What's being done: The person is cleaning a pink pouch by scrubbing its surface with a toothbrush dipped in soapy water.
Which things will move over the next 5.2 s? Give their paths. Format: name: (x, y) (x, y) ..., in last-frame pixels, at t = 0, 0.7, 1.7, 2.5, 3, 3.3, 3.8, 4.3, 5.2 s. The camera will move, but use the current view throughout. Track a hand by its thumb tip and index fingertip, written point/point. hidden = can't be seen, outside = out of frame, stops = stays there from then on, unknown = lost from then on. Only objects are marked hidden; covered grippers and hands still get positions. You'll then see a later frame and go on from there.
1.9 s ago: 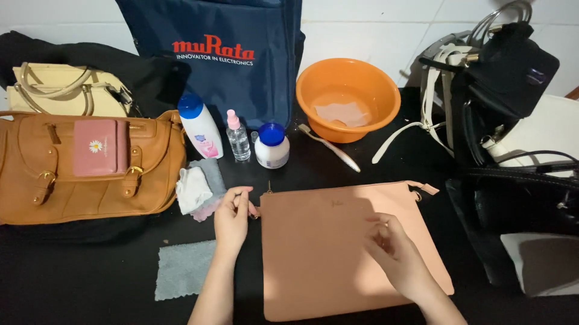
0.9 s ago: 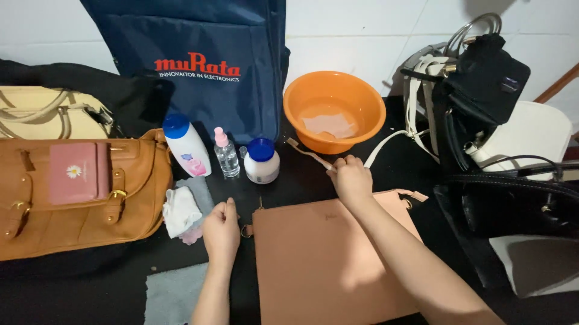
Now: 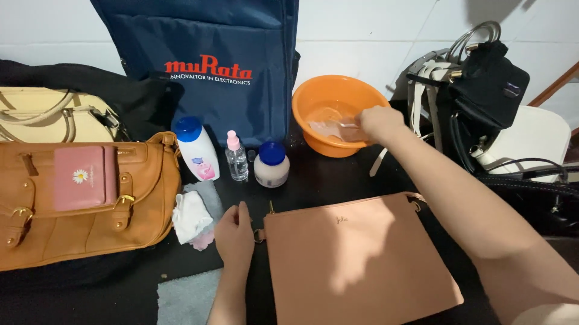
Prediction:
toothbrush with white grip: (355, 125) (385, 107) (319, 246) (321, 262) (300, 264) (305, 239) (352, 223) (349, 249) (318, 260)
left hand: (241, 205)/(239, 229) (242, 204)/(242, 229) (238, 204)/(250, 208) (241, 205)/(252, 208) (241, 204)/(252, 207) (240, 204)/(251, 207) (242, 206)/(251, 209) (263, 213)/(264, 231) (262, 209)/(259, 233)
right hand: (371, 130)/(362, 131) (397, 118)/(385, 106) (348, 268)/(339, 255) (355, 289)/(346, 285) (341, 294)/(312, 267) (339, 262)/(317, 245) (378, 246)/(366, 226) (368, 275)/(357, 251) (360, 290)/(333, 269)

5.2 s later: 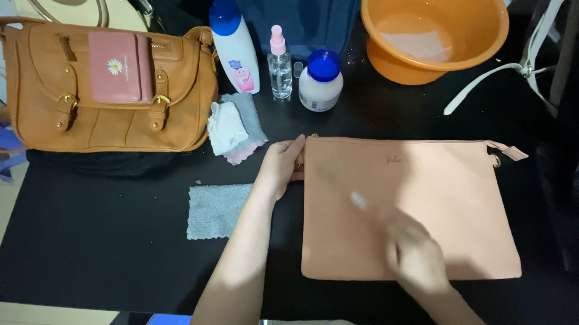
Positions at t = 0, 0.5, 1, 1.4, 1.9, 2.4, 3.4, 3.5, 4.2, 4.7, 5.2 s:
toothbrush with white grip: (357, 200) (345, 195) (444, 161) (454, 177) (359, 213) (366, 189) (425, 144) (418, 139) (428, 141) (437, 143) (437, 143)
white soap bottle with blue flip cap: (235, 50) (235, 50) (235, 50) (235, 50) (235, 50) (235, 50) (235, 50) (235, 50) (235, 50) (227, 53) (323, 165)
left hand: (302, 134)/(295, 160) (304, 135)/(301, 155) (303, 135)/(296, 158) (305, 136)/(306, 154) (293, 136)/(298, 143) (295, 139)/(300, 145) (301, 141)/(304, 151) (294, 139)/(304, 139) (254, 132)/(269, 131) (256, 133)/(265, 124) (335, 171)/(304, 149)
right hand: (398, 238)/(371, 211) (388, 234)/(370, 217) (454, 188)/(449, 163) (463, 210)/(455, 177) (378, 237)/(377, 229) (383, 214)/(381, 210) (446, 165)/(437, 145) (438, 159)/(437, 139) (273, 44)/(306, 4) (205, 54)/(215, 22) (349, 174)/(372, 132)

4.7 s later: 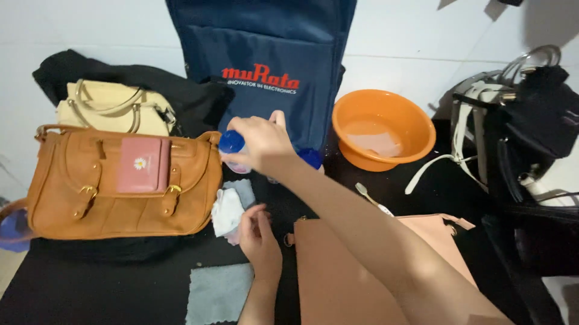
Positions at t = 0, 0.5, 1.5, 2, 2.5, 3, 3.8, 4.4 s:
white soap bottle with blue flip cap: (236, 153) (317, 240) (349, 241) (345, 239) (485, 138) (432, 72) (465, 97) (408, 149)
left hand: (258, 215)/(265, 207) (326, 245)/(300, 228) (342, 270)/(339, 227) (368, 265)/(346, 230) (316, 233)/(324, 218) (302, 219)/(316, 220) (305, 219)/(316, 222) (441, 176)/(402, 122)
right hand: (223, 157)/(232, 136) (342, 246)/(353, 216) (390, 209)/(405, 220) (345, 266)/(338, 262) (493, 134)/(477, 119) (422, 64)/(450, 52) (491, 93)/(463, 97) (434, 125)/(403, 131)

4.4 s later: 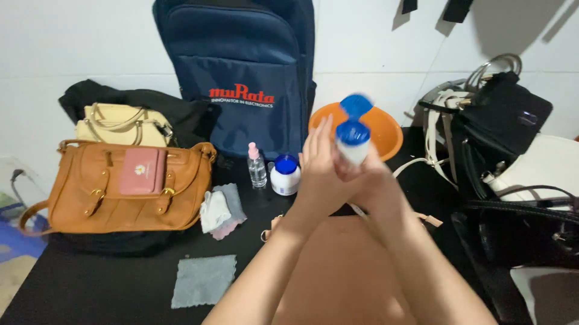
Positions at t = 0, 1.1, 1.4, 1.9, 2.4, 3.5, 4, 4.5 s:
white soap bottle with blue flip cap: (353, 150) (200, 131) (223, 145) (229, 156) stops
left hand: (367, 169)/(332, 126) (217, 122)/(187, 119) (234, 130)/(208, 129) (238, 144)/(214, 140) (242, 183)/(235, 170) (248, 205)/(259, 215) stops
right hand: (374, 129)/(350, 135) (364, 94)/(341, 93) (376, 113)/(380, 107) (347, 132)/(354, 129) (362, 134)/(356, 137) (361, 130)/(365, 126) (354, 121)/(358, 111) (359, 219)/(366, 215)

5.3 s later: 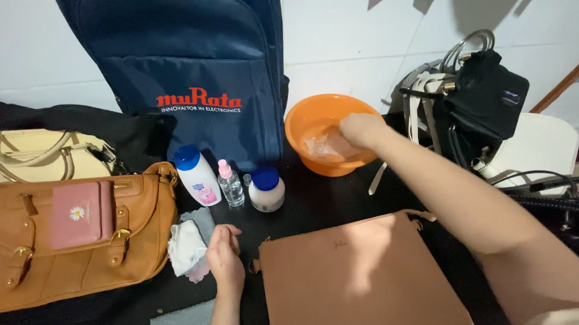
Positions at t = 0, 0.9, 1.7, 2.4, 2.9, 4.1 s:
toothbrush with white grip: (338, 139) (343, 140) (341, 132) (341, 134) (370, 107) (335, 246)
left hand: (223, 229)/(240, 237) (222, 228)/(239, 236) (223, 227)/(239, 235) (223, 228)/(240, 237) (223, 228)/(240, 236) (247, 227)/(259, 240)
right hand: (351, 137)/(348, 146) (357, 131)/(348, 139) (346, 128)/(347, 129) (350, 131)/(348, 132) (379, 111)/(367, 102) (352, 256)/(337, 244)

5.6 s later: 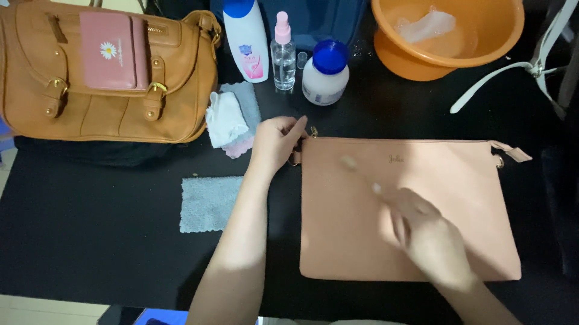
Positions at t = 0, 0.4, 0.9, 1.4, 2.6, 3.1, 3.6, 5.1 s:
toothbrush with white grip: (378, 190) (354, 220) (346, 213) (341, 184) (379, 189) (375, 201) (369, 195) (362, 193)
right hand: (405, 217)/(386, 201) (404, 230)/(376, 213) (370, 222)/(355, 205) (365, 200)/(362, 188) (413, 219)/(387, 199) (394, 231)/(383, 219) (395, 235)/(371, 198) (416, 201)/(407, 197)

